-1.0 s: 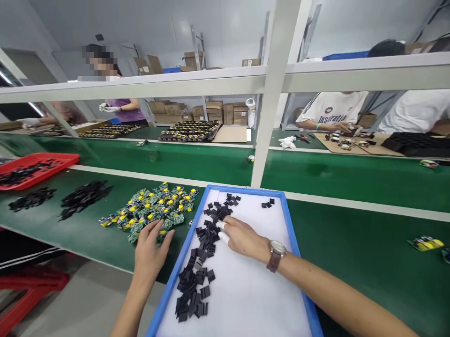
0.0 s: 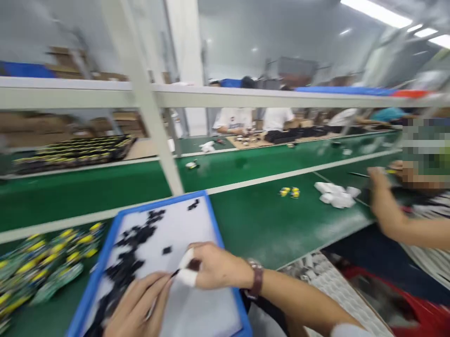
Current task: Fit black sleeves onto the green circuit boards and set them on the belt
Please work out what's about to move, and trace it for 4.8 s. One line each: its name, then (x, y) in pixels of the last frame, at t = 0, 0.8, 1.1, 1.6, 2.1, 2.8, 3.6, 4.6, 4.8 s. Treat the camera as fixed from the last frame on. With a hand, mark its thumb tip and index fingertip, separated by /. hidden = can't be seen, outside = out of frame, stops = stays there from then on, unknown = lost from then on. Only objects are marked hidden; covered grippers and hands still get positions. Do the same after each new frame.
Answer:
green circuit board with yellow block: hidden hidden hidden (169, 328) (176, 327) (184, 329) (188, 325) stops
small black sleeve: (175, 273) (189, 311) (189, 309) (188, 314) (189, 319) (190, 322) (191, 321) stops
right hand: (180, 281)/(182, 279) (193, 310)/(184, 309) (190, 306)/(190, 305) (197, 310)/(187, 309) (198, 315)/(192, 313) (201, 322)/(191, 314) (206, 324)/(186, 332) (199, 321)/(191, 332) (204, 324)/(198, 336)

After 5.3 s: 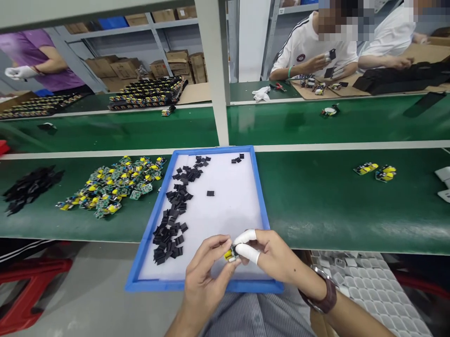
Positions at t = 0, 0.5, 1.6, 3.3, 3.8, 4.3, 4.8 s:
green circuit board with yellow block: (231, 253) (232, 255) (237, 253) (224, 252) (342, 173) (374, 178) (374, 178)
left hand: (232, 263)/(233, 245) (232, 268)/(231, 252) (233, 267)/(239, 253) (223, 258)/(225, 244) unknown
right hand: (238, 249)/(232, 254) (240, 257)/(237, 264) (246, 258)/(251, 269) (232, 273)/(224, 259) (334, 170)/(337, 167) (298, 165)/(301, 156) (212, 197)/(209, 204)

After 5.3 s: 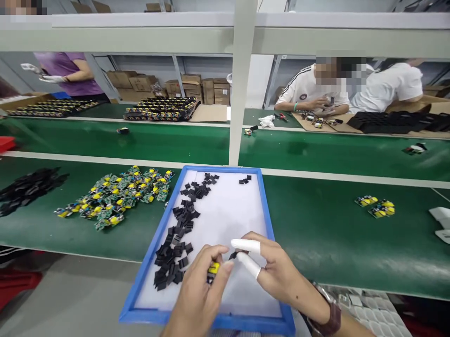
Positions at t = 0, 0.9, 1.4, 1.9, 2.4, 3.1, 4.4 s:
small black sleeve: (233, 255) (248, 287) (250, 275) (244, 281) (257, 269) (256, 272) (252, 283)
green circuit board with yellow block: (213, 271) (227, 305) (222, 296) (220, 286) (227, 266) (236, 267) (242, 283)
left hand: (222, 263)/(224, 257) (242, 288)/(249, 297) (242, 284)/(241, 277) (239, 276)/(239, 292) (228, 277)/(227, 256) (238, 279)/(230, 256) (249, 298)/(244, 269)
right hand: (242, 257)/(230, 247) (254, 306)/(253, 296) (254, 275)/(249, 275) (251, 285)/(242, 278) (263, 268)/(255, 264) (262, 271)/(256, 269) (257, 285)/(253, 282)

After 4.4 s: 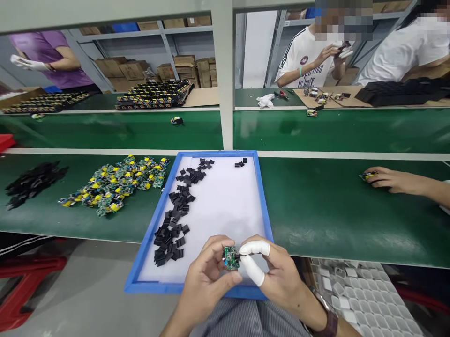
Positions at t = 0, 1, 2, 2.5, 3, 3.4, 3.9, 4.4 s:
left hand: (237, 270)/(234, 246) (238, 270)/(237, 245) (238, 268)/(237, 246) (236, 266)/(236, 245) (237, 267)/(238, 246) (237, 267)/(240, 245) (236, 268)/(241, 247) (240, 269)/(244, 248)
right hand: (246, 259)/(240, 256) (244, 258)/(239, 262) (247, 258)/(237, 260) (247, 257)/(238, 263) (254, 260)/(241, 267) (252, 263)/(236, 258) (251, 262)/(242, 269) (259, 264)/(246, 268)

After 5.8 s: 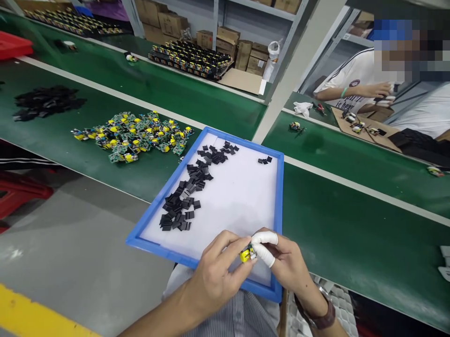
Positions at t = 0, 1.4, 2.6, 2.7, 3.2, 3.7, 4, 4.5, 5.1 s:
small black sleeve: (252, 249) (254, 245) (246, 245) (246, 247) (245, 247) (241, 242) (242, 242) hidden hidden
green circuit board with yellow block: (248, 253) (251, 248) (242, 248) (242, 249) (240, 249) (236, 245) (238, 245) (338, 214) (371, 223)
left hand: (248, 259)/(255, 239) (241, 253)/(256, 236) (238, 251)/(250, 234) (239, 251)/(251, 234) (235, 253)/(251, 239) (235, 247)/(245, 232) (241, 248)/(249, 234) unknown
right hand: (254, 248)/(250, 247) (259, 262)/(255, 243) (251, 259)/(249, 248) (254, 259)/(251, 247) (248, 261)/(242, 248) (248, 259)/(245, 247) (247, 264)/(250, 241) (341, 214)/(339, 215) (291, 191)/(289, 182)

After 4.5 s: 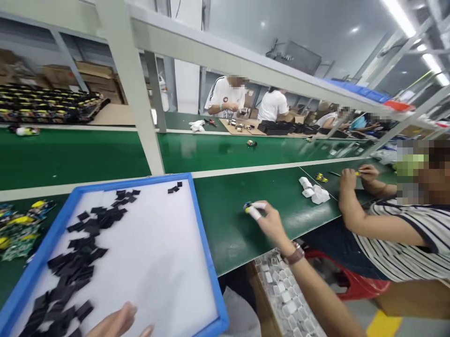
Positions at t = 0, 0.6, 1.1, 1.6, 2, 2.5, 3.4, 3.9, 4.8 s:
green circuit board with yellow block: (248, 208) (271, 198) stops
green circuit board with yellow block: hidden hidden (10, 266) outside (135, 323) (157, 318) outside (153, 334) (156, 332)
small black sleeve: hidden hidden (97, 270) (126, 284) (147, 322) (168, 312) (159, 334) (156, 332) (161, 326)
right hand: (247, 209)/(248, 209) (206, 215)/(203, 207) (100, 272)/(105, 272) (130, 282)/(129, 283) (161, 316)/(147, 316) (177, 305)/(168, 304) (178, 326)/(155, 328) (179, 327)/outside (178, 321)/outside

